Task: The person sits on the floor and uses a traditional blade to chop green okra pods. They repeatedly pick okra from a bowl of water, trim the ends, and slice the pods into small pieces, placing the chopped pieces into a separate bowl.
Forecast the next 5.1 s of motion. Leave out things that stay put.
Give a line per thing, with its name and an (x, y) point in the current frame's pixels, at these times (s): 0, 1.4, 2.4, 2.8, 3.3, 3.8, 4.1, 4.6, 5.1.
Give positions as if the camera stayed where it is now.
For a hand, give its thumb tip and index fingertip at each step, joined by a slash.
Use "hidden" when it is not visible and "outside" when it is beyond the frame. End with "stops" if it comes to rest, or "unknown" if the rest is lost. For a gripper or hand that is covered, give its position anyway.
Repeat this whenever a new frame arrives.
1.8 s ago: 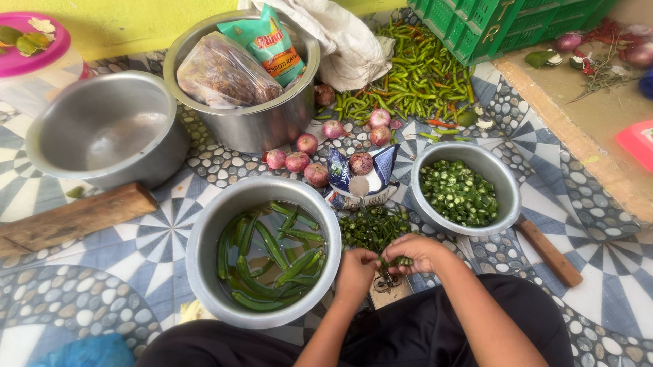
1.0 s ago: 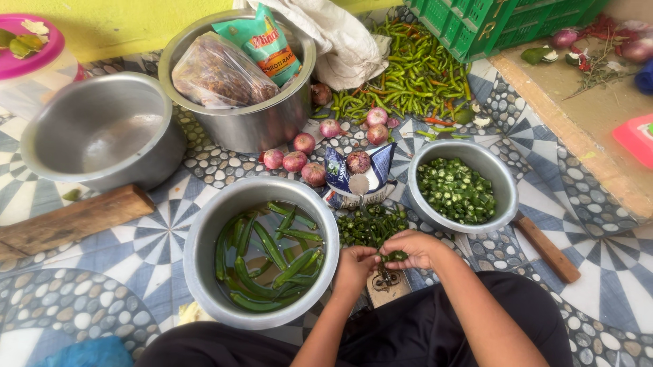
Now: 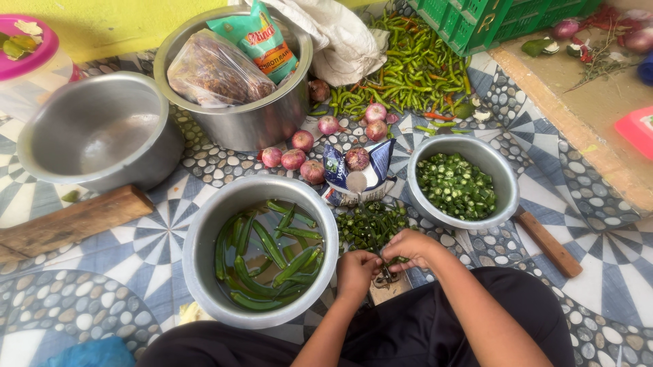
green okra pod: hidden hidden hidden hidden hidden (281, 249) (318, 248) (371, 257) (371, 265)
left hand: (378, 260)/(379, 261) (277, 261)/(250, 256) (280, 290)/(246, 279) (259, 260)/(243, 256) (259, 267)/(245, 265) (268, 257)/(254, 246) (312, 263)/(302, 239) (364, 276)/(365, 260) (354, 278)/(359, 267)
right hand: (382, 256)/(384, 255) (515, 134)/(507, 131) (283, 269)/(277, 244) (277, 256)/(284, 253) (275, 256)/(276, 242) (284, 256)/(278, 240) (326, 252)/(320, 232) (378, 256)/(373, 251) (386, 257)/(380, 259)

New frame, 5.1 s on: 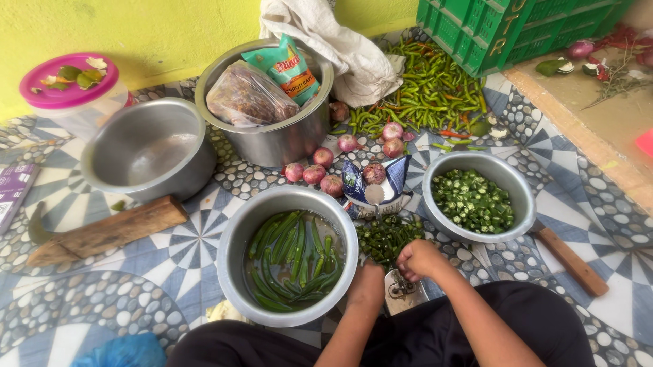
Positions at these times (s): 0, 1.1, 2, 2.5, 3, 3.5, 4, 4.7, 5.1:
green okra pod: (390, 268) (386, 260) (392, 253) (393, 253) (393, 255) (398, 266) (391, 259) (394, 268) (387, 255)
left hand: (374, 279)/(378, 270) (372, 258)/(369, 254) (397, 257)/(391, 243) (391, 256)/(391, 246) (393, 258)/(391, 251) (395, 270)/(392, 264) (397, 263)/(394, 258) (394, 268)/(392, 264) (392, 258)/(389, 252)
right hand: (404, 261)/(399, 264) (402, 256)/(400, 253) (403, 246)/(399, 242) (401, 248)/(399, 246) (406, 247)/(401, 247) (402, 260)/(401, 260) (402, 254)/(401, 254) (402, 260)/(402, 260) (399, 251)/(397, 251)

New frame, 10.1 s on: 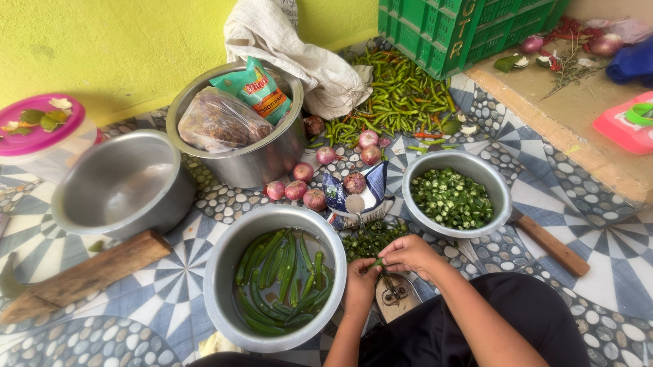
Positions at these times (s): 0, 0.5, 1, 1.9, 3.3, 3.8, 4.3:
green okra pod: (371, 266) (379, 274) (374, 261) (374, 261) (380, 266) (380, 263) (388, 274)
left hand: (379, 268)/(374, 263) (376, 278)/(373, 271) (378, 263)/(373, 257) (377, 265)/(375, 258) (382, 268)/(381, 262) (379, 265)/(379, 259) (384, 277)/(386, 273)

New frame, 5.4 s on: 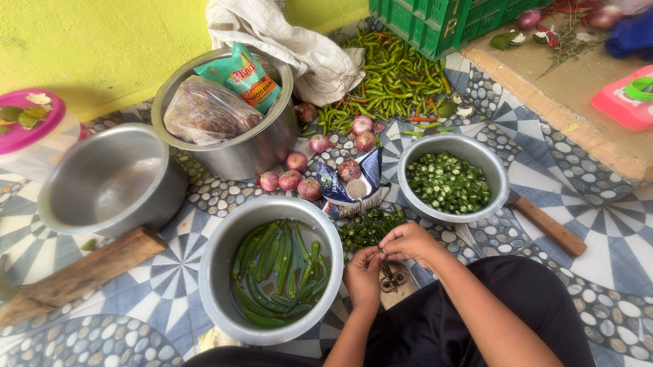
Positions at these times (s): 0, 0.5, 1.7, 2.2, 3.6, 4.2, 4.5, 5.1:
green okra pod: hidden hidden hidden hidden (282, 266) (326, 249) (377, 250) (379, 245)
left hand: (382, 255)/(378, 250) (383, 258)/(380, 258) (275, 314)/(249, 311) (289, 290)/(273, 273) (284, 278)/(278, 277) (324, 261)/(319, 248) (375, 267)/(365, 262) (375, 260)/(371, 249)
right hand: (384, 249)/(383, 247) (385, 253)/(382, 249) (456, 154)/(446, 132) (285, 287)/(267, 261) (282, 255)/(271, 247) (341, 231)/(337, 226) (379, 237)/(376, 236) (391, 243)/(385, 240)

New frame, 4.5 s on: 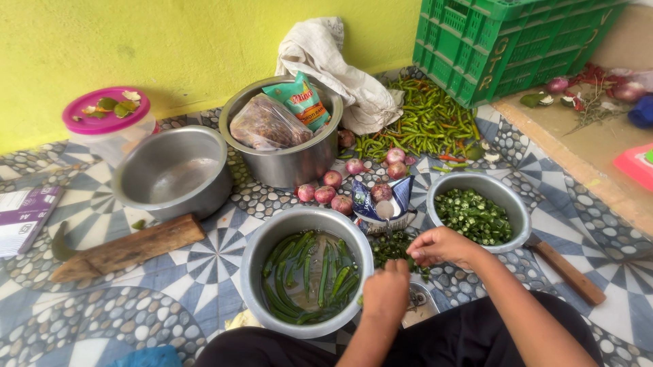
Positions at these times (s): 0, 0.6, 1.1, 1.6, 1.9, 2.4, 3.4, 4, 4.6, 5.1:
green okra pod: (408, 263) (407, 262) (406, 268) (406, 266) (409, 276) (406, 268) (410, 275) (412, 283) (408, 269) (413, 274)
left hand: (406, 276)/(397, 270) (403, 274)/(400, 264) (407, 273)/(406, 263) (401, 270)/(403, 261) (402, 276)/(404, 271) (408, 269)/(407, 266) (412, 275)/(409, 275) (415, 282)/(413, 280) (410, 272)/(405, 267) (409, 276)/(407, 278)
right hand: (411, 252)/(407, 252) (418, 263)/(413, 259) (414, 262)/(410, 258) (416, 262)/(413, 261) (414, 272)/(413, 273) (417, 262)/(413, 262) (417, 271)/(414, 270) (418, 276)/(415, 274) (415, 264)/(412, 264) (417, 269)/(415, 268)

